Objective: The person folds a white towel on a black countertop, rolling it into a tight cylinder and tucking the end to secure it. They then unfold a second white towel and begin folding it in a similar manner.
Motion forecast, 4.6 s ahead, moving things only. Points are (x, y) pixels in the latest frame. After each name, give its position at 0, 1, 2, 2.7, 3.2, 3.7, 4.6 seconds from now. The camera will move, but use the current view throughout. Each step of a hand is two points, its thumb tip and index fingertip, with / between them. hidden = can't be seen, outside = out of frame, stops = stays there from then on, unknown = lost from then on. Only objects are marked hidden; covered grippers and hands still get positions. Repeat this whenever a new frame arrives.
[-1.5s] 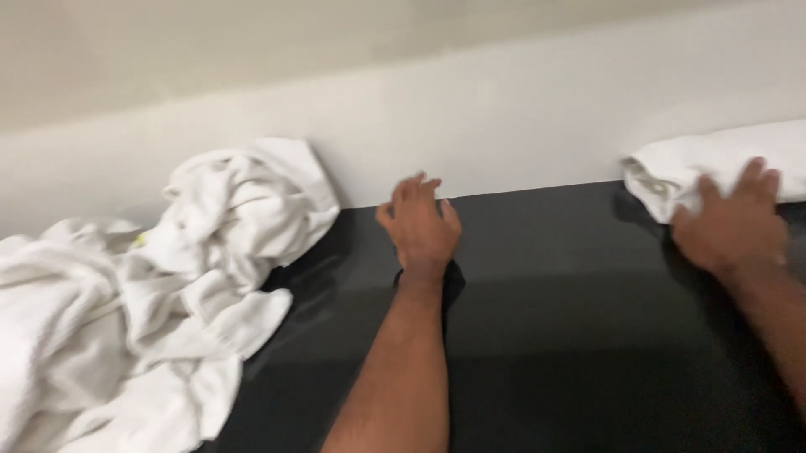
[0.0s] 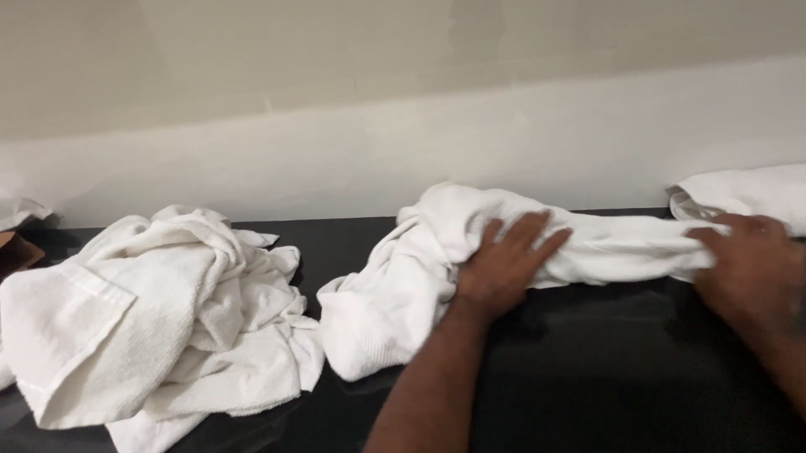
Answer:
white towel with faint stain: (460, 252) (542, 253) (545, 243) (566, 250) (581, 282) (566, 260) (561, 241)
left hand: (528, 262)/(564, 229) (515, 257)/(527, 216) (545, 289)/(542, 256) (527, 298)/(519, 292) (532, 280)/(533, 253) (431, 266)/(368, 228) (400, 255)/(387, 246)
right hand: (693, 279)/(690, 235) (591, 289)/(588, 267) outside (731, 256)/(792, 243) (745, 263)/outside (764, 260)/outside (655, 311)/(684, 288)

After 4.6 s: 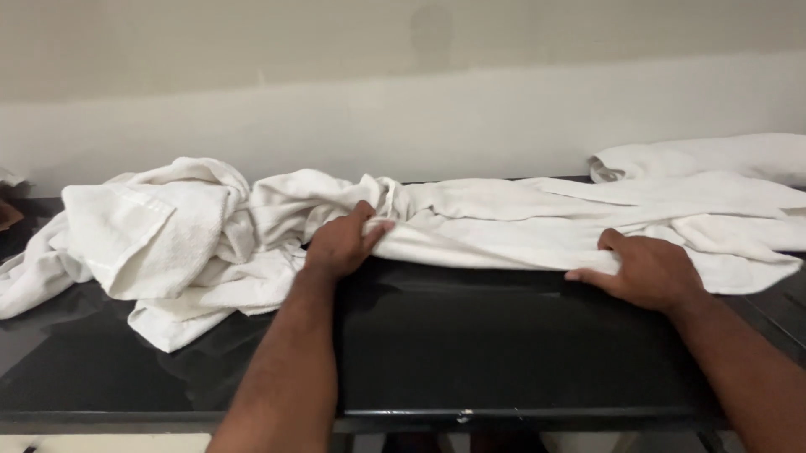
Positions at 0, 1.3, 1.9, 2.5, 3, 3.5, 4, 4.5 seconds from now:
white towel with faint stain: (516, 224) (561, 154) (523, 150) (540, 258) (526, 273) (523, 281) (527, 290) (524, 299)
left hand: (384, 223)/(371, 217) (324, 82)/(335, 93) (222, 81)/(220, 66) (291, 179)/(285, 174) (391, 201)/(392, 191) (452, 214)/(440, 217) (457, 224)/(449, 235) (427, 253)/(431, 254)

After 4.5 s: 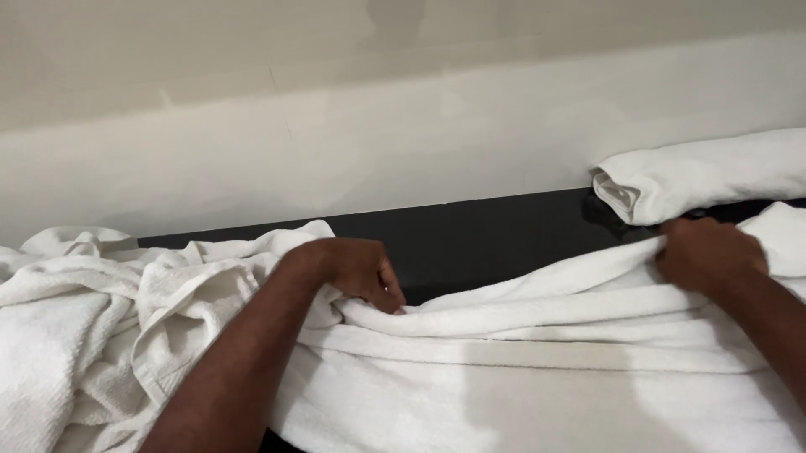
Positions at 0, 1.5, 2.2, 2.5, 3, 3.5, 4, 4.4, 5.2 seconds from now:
white towel with faint stain: (529, 352) (506, 318) (508, 340) (509, 327) (500, 331) (501, 334) (510, 329) (502, 327) (509, 314)
left hand: (398, 315)/(404, 309) (479, 310)/(455, 271) (487, 345)/(474, 322) (475, 285)/(463, 270) (463, 281)/(461, 264) (466, 277)/(453, 242) (464, 259)/(453, 230) (475, 246)/(466, 250) (443, 225)/(445, 227)
right hand: (660, 265)/(659, 244) (538, 363)/(534, 329) (540, 343)/(555, 332) (543, 276)/(554, 272) (528, 280)/(538, 271) (532, 290)/(533, 264) (530, 231)/(538, 241) (498, 234)/(516, 234) (540, 248)/(561, 237)

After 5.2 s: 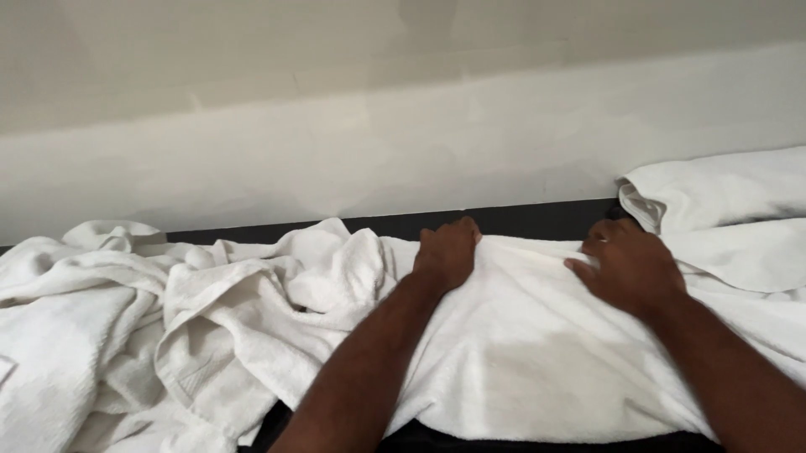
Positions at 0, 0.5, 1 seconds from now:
left hand: (470, 238)/(472, 240) (493, 268)/(483, 259) (493, 241)/(489, 247)
right hand: (570, 267)/(592, 257) (582, 255)/(602, 253) (612, 247)/(606, 239)

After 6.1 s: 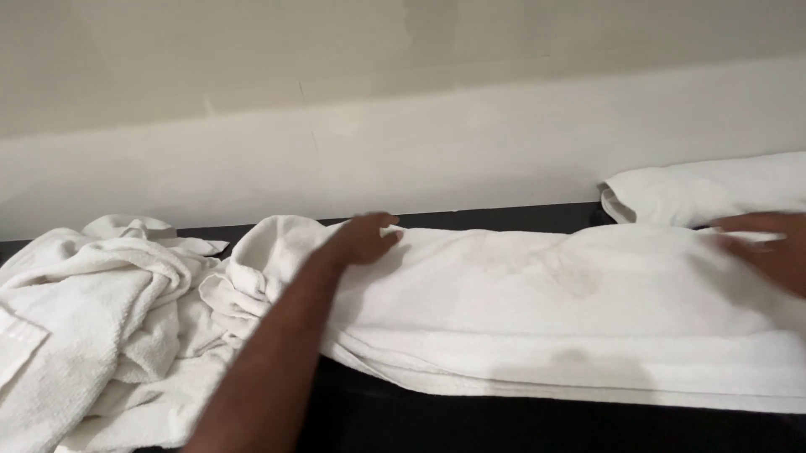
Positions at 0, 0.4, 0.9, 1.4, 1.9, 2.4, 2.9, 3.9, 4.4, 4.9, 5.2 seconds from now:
white towel with faint stain: (542, 308) (550, 312) (552, 320) (565, 321) (551, 319) (528, 295) (508, 309) (550, 313) (527, 316) (528, 312) (533, 302)
left hand: (398, 238)/(390, 225) (406, 250)/(374, 232) (391, 250)/(366, 245) (550, 295)/(517, 257) (540, 289)/(507, 254) (486, 262)/(485, 253) (465, 246)/(433, 226) (453, 216)/(468, 234) (482, 258)/(485, 239) stops
right hand: (714, 265)/(728, 245) (670, 281)/(699, 248) (723, 279)/(736, 271) unknown

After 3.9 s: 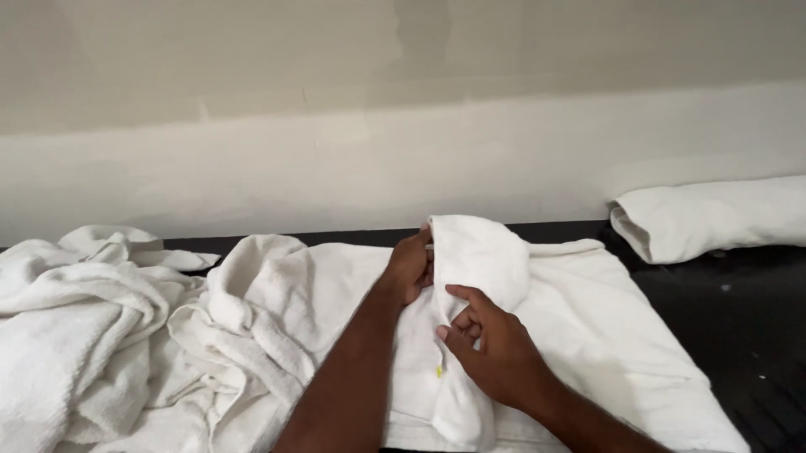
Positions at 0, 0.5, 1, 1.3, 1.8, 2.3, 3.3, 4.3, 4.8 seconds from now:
white towel with faint stain: (529, 330) (505, 334) (507, 329) (511, 319) (507, 320) (503, 328) (487, 327) (485, 323) (517, 325)
left hand: (428, 225)/(443, 244) (458, 271)/(461, 249) (462, 274)/(457, 248) (459, 269)/(458, 247) (453, 254)/(436, 217) (454, 251)/(450, 233) (394, 223)/(408, 216) (371, 228)/(384, 213) (411, 219)/(411, 209)
right hand: (442, 332)/(447, 287) (492, 304)/(487, 277) (529, 292)/(537, 248) (457, 347)/(457, 311) (433, 367)/(434, 338) (451, 389)/(437, 353) (424, 404)/(410, 383) (426, 407)/(430, 393) unknown

